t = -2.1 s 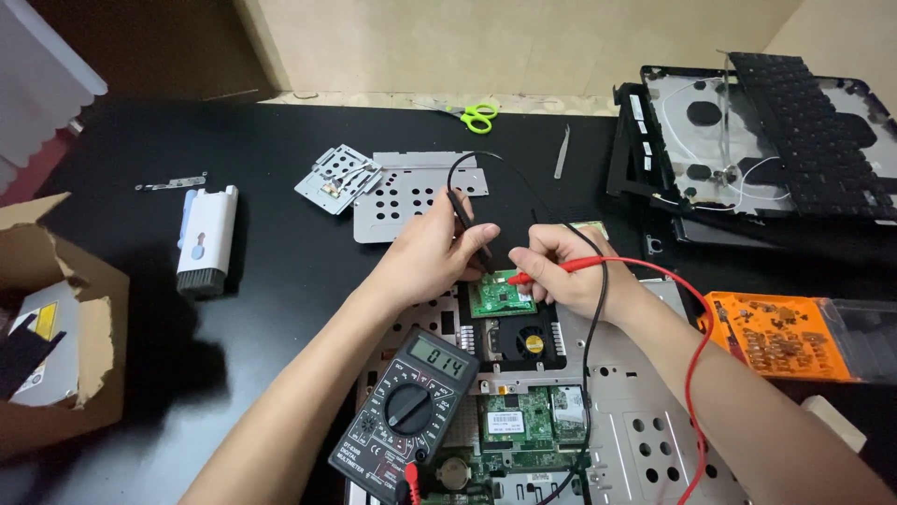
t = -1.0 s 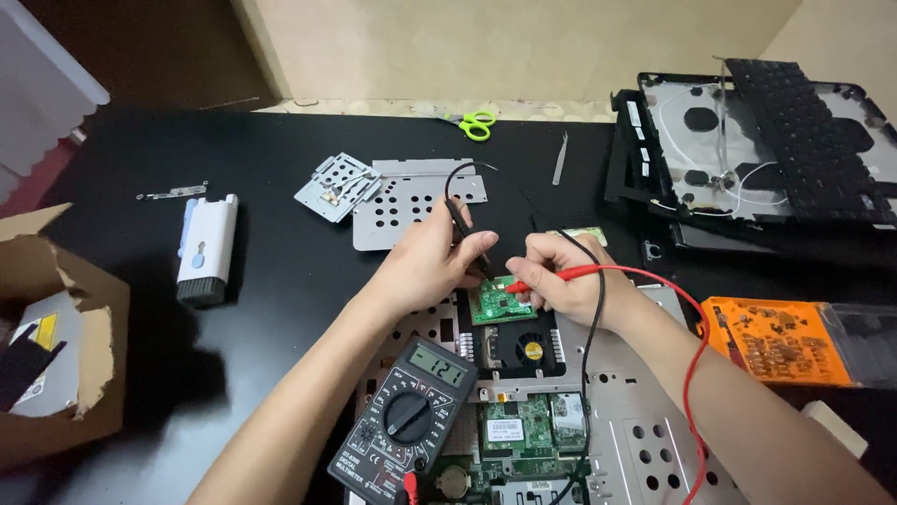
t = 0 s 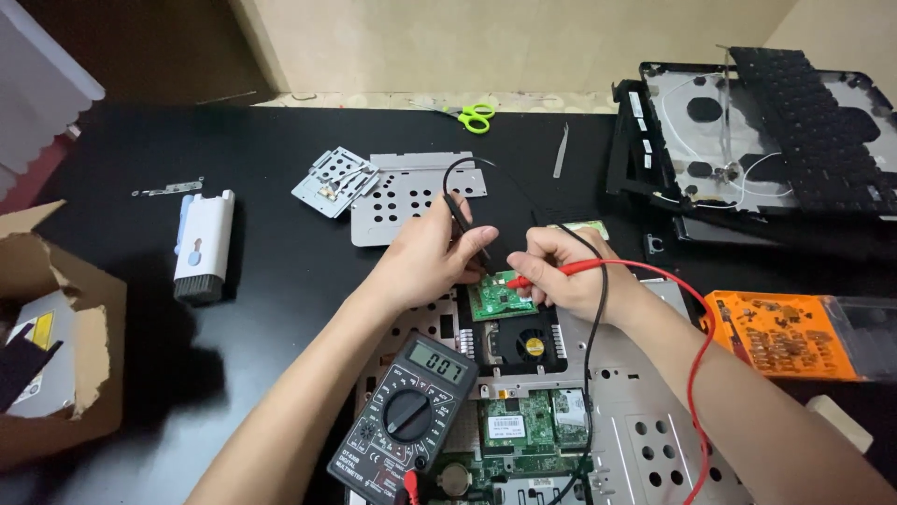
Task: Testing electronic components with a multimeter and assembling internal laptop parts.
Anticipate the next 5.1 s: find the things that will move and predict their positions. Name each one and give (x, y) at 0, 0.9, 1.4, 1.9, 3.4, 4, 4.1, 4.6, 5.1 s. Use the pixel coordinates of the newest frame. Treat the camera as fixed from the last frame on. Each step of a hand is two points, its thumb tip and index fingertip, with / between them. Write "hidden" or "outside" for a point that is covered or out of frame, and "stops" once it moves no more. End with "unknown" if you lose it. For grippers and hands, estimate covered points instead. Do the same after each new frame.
black digital multimeter: (404, 417) (404, 417) (404, 417) (404, 417) (404, 417) (438, 422) (410, 390) (262, 313) (211, 256)
red test probe: (544, 275) (547, 275) (546, 274) (548, 275) (571, 270) (466, 350) (445, 316) (280, 276) (259, 250)
black test probe: (467, 233) (468, 231) (467, 231) (465, 228) (472, 220) (486, 352) (480, 322) hidden hidden
left hand: (491, 227)/(472, 229) (493, 230)/(474, 230) (491, 228)/(473, 228) (489, 223)/(469, 224) (480, 233)/(489, 220) (465, 479)/(402, 379) (446, 438)/(384, 354) (253, 229)/(282, 227) (289, 223)/(189, 193)
right hand: (512, 258)/(534, 287) (513, 257)/(537, 288) (512, 254)/(536, 286) (511, 255)/(535, 288) (528, 258)/(538, 265) (433, 389)/(513, 374) (421, 344)/(492, 355) (246, 221)/(310, 262) (270, 317)/(282, 324)

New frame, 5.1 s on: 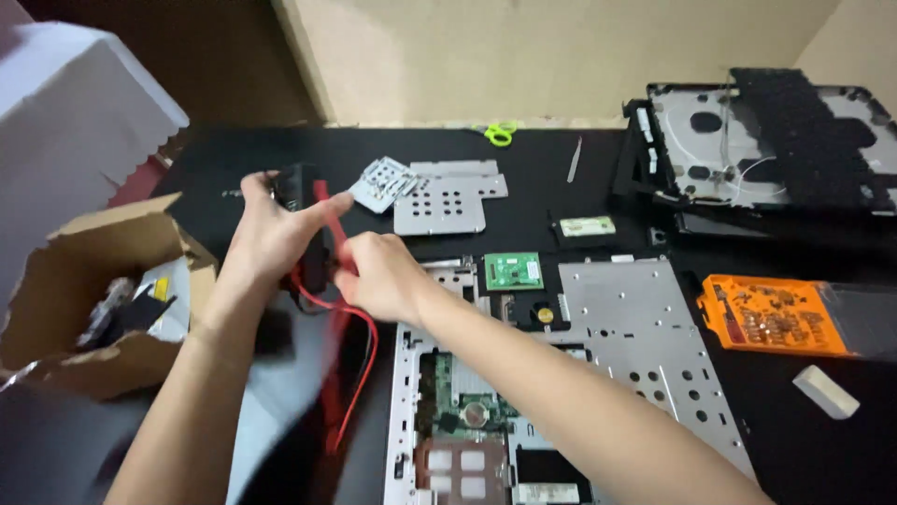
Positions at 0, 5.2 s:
black digital multimeter: (299, 229) (317, 289)
red test probe: (334, 224) (386, 268)

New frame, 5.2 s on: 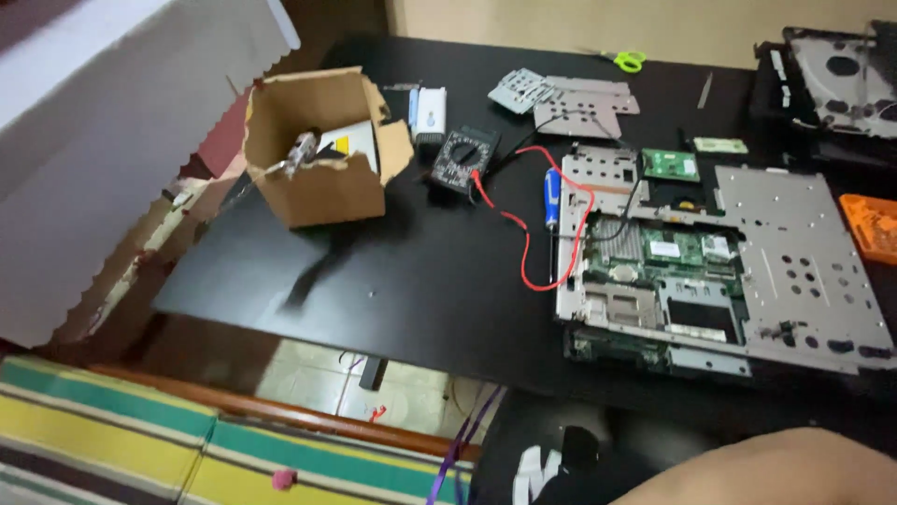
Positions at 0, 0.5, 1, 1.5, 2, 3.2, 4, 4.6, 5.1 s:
open cardboard box of parts: (322, 150) (322, 150) (327, 153) (331, 186) (336, 254) (354, 188) (351, 209) stops
blue-handled screwdriver: (552, 210) (552, 210) (563, 218) (560, 201) (568, 199) (556, 209) stops

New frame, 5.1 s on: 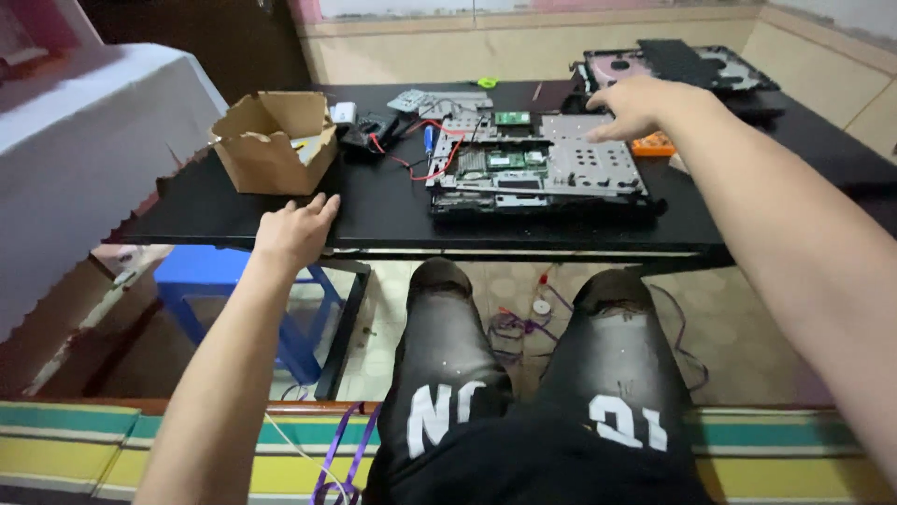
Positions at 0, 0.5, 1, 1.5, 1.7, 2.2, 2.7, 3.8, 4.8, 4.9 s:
small green circuit board: (512, 119) (512, 119) (512, 119) (512, 119) (512, 119) (512, 119) (507, 136) (511, 148) (513, 139) (512, 138)
left hand: (313, 225)/(335, 197) (336, 242)/(320, 203) (338, 225)/(309, 207) (312, 266)/(305, 246) (318, 283)/(303, 265) (362, 243)/(328, 254) (402, 141)/(404, 147) (425, 188)/(415, 183) (426, 136)/(421, 137) (427, 134)/(421, 134)
right hand: (586, 141)/(587, 102) (607, 118)/(605, 101) (592, 75)/(591, 65) (563, 109)/(560, 106) (563, 105)/(561, 113) (528, 97)/(538, 105) (506, 132)/(511, 113) (509, 138)/(513, 118) stops

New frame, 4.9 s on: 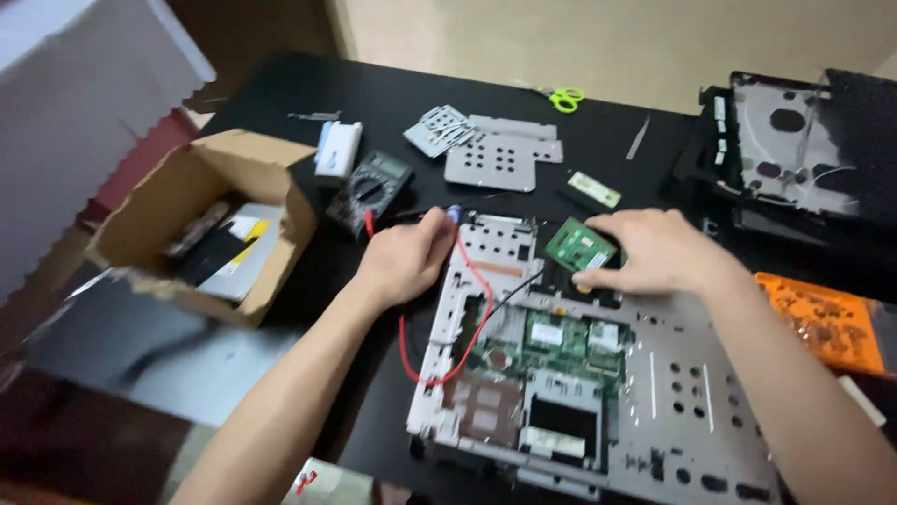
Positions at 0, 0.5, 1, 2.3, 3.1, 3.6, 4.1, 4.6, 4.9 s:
small green circuit board: (579, 248) (578, 265) (577, 271) (568, 262) (547, 269) (556, 268) (561, 262) (573, 263) (582, 264)
left hand: (449, 242)/(443, 232) (444, 254)/(440, 245) (439, 259)/(437, 248) (439, 258)/(432, 249) (427, 289)/(445, 285) (429, 296)/(443, 289) (435, 297)/(442, 291) (431, 295)/(443, 297) (434, 290)/(442, 290)
right hand: (579, 278)/(588, 226) (578, 281)/(596, 233) (572, 285)/(594, 231) (577, 284)/(604, 225) (567, 284)/(616, 274) (566, 289)/(597, 238) (569, 285)/(605, 223) (583, 282)/(603, 235) (600, 272)/(610, 227)

